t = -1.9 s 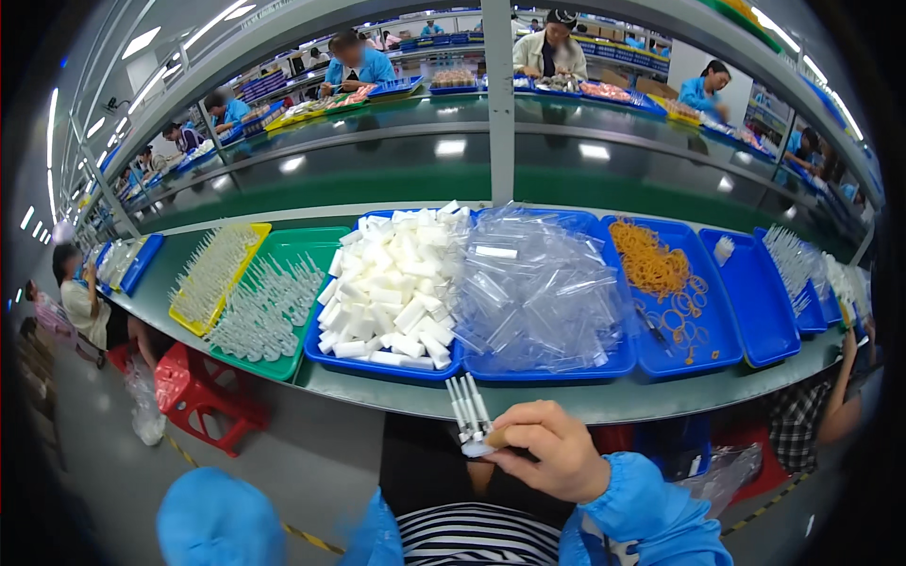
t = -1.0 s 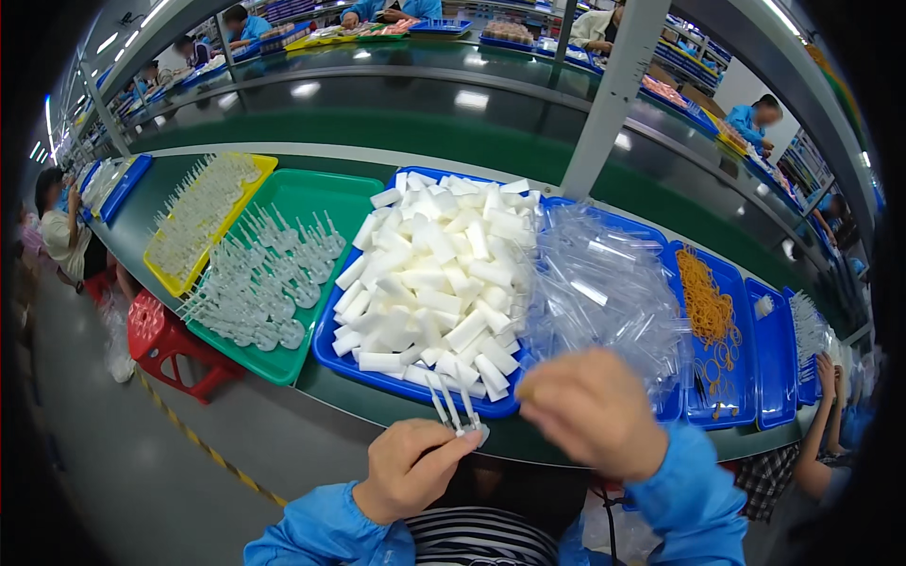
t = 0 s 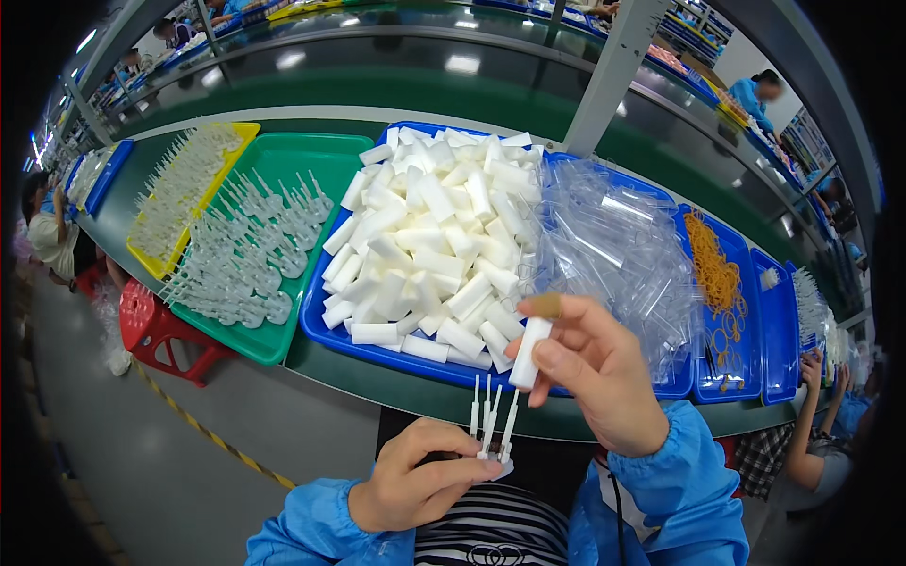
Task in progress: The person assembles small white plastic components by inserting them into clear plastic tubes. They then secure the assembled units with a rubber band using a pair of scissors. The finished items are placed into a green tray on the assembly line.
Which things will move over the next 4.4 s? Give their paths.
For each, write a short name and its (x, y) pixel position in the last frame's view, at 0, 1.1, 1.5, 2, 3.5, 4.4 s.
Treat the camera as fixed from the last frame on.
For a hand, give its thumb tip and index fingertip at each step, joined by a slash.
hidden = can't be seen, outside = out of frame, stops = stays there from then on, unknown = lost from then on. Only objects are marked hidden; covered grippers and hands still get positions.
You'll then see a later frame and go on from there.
bunch of white plastic stems: (493, 429) (482, 426) (459, 396) (454, 382) (410, 352) (455, 401)
white plastic sleeve: (531, 352) (543, 369) (480, 371) (472, 349) (428, 351) (488, 409)
left hand: (477, 469)/(499, 462) (471, 467)/(483, 456) (466, 428)/(466, 415) (461, 412)/(462, 397) (419, 386)/(405, 367) (459, 434)/(470, 425)
right hand: (541, 345)/(521, 307) (547, 337)/(558, 331) (481, 393)/(485, 374) (498, 395)/(479, 374) (393, 245)/(395, 220) (478, 384)/(487, 366)

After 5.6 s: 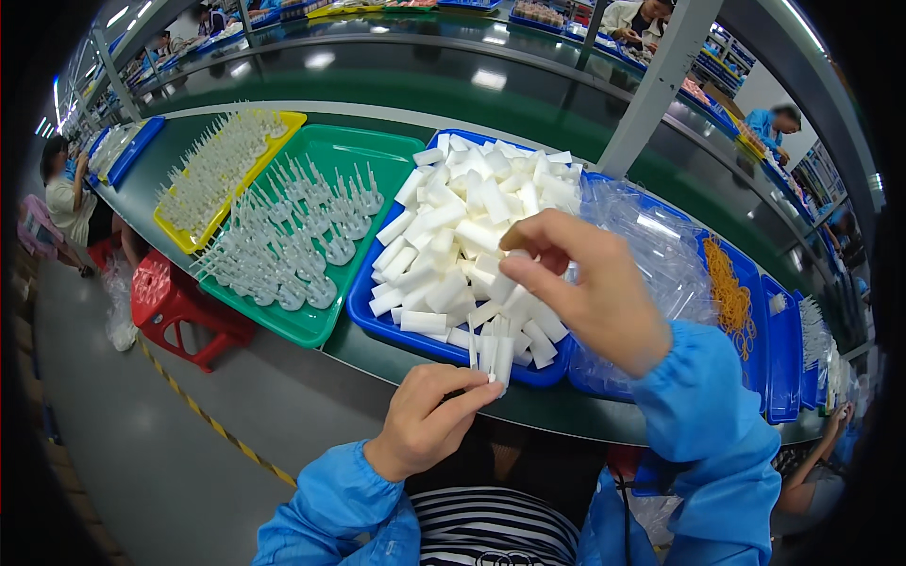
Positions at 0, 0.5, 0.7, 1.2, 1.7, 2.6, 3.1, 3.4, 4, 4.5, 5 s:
bunch of white plastic stems: (483, 365) (502, 394) (489, 389) (479, 393) (469, 362) (502, 394) (508, 395) (504, 397) (465, 369) (482, 369) (517, 410)
white plastic sleeve: (504, 361) (531, 395) hidden hidden hidden hidden hidden hidden hidden hidden hidden
white plastic sleeve: (507, 280) (520, 382) (503, 395) (485, 389) hidden hidden hidden hidden hidden hidden hidden
white plastic sleeve: hidden hidden hidden hidden hidden (535, 324) (534, 382) (519, 396) hidden hidden hidden
white plastic sleeve: hidden hidden hidden hidden hidden hidden hidden hidden hidden (495, 267) (543, 382)
left hand: (477, 402)/(494, 390) (489, 434)/(517, 423) (484, 417)/(489, 418) (476, 424)/(468, 410) (476, 394)/(477, 386) (485, 439)/(524, 422) (492, 442)/(530, 423) (499, 433)/(509, 421) (474, 406)/(477, 397) (480, 410)/(497, 397) (498, 456)/(530, 441)
right hand: (512, 267)/(515, 249) (528, 357)/(537, 352) (520, 381)/(529, 373) (497, 356)/(486, 330) (482, 307)/(478, 296) (542, 325)/(541, 293) (559, 375)/(542, 346) (549, 402)/(530, 364) (492, 263)/(480, 240) (499, 266)/(489, 234) (557, 382)/(544, 342)

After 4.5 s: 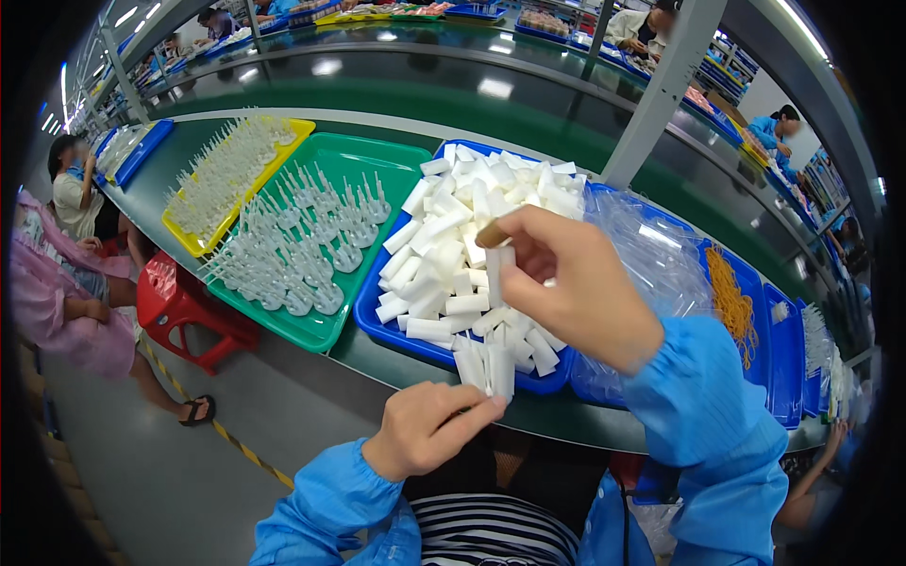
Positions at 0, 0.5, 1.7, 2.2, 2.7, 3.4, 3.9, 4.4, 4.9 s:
bunch of white plastic stems: (486, 375) (519, 415) (516, 410) (527, 385) (539, 404) (545, 416) (539, 419) (531, 419) (526, 420)
white plastic sleeve: (500, 276) (545, 388) hidden hidden hidden hidden hidden hidden hidden
clear plastic tube: hidden hidden hidden (601, 357) (634, 365) (593, 403) (593, 403) (586, 408) (579, 409)
left hand: (483, 416)/(500, 402) (500, 461)/(532, 446) (515, 438)/(518, 405) (526, 412)/(523, 375) (533, 434)/(535, 400) (547, 444)/(549, 412) (537, 441)/(535, 410) (534, 441)/(532, 412) (530, 439)/(532, 413)
right hand: (503, 274)/(494, 243) (559, 388)/(547, 349) (598, 378)/(605, 358) (593, 380)/(606, 345) (618, 392)/(635, 335) (591, 416)/(605, 378) (592, 420)/(605, 382) (578, 423)/(592, 382) (573, 424)/(596, 390)

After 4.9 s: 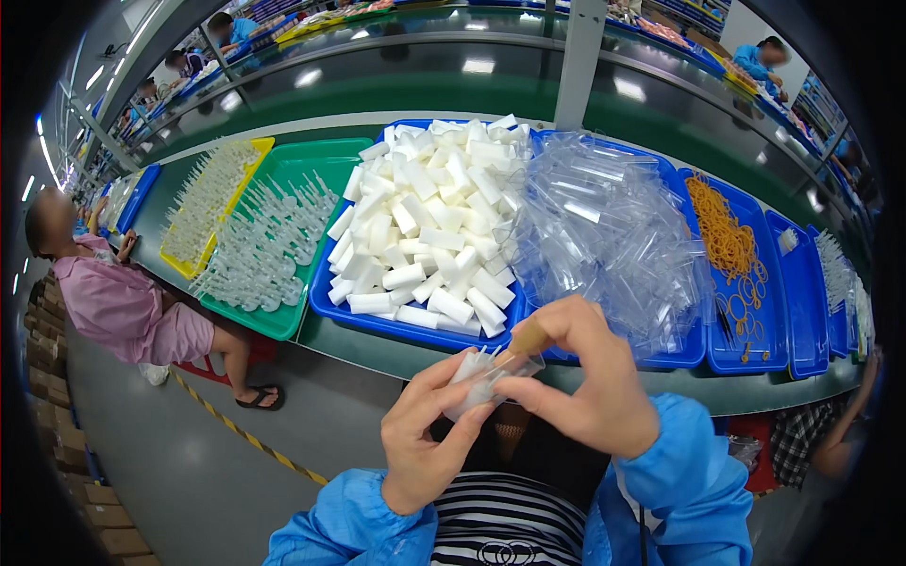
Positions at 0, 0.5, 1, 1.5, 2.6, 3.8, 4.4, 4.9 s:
bunch of white plastic stems: (474, 386) (482, 390) (481, 387) (478, 387) (481, 391) (486, 352) (489, 364) (499, 372)
clear plastic tube: (511, 371) (515, 372) (512, 364) (515, 365) (528, 383) hidden hidden hidden
left hand: (483, 407)/(479, 379) (487, 408)/(489, 378) (482, 408)/(483, 379) (480, 405)/(480, 374) (469, 434)/(439, 389) (480, 379)/(473, 343) (484, 394)/(481, 359) (491, 399)/(488, 364)
right hand: (508, 388)/(528, 348) (509, 382)/(530, 347) (509, 381)/(530, 335) (508, 380)/(527, 340) (518, 404)/(535, 347) (533, 294)/(542, 267) (530, 351)/(552, 304) (533, 369)/(562, 321)

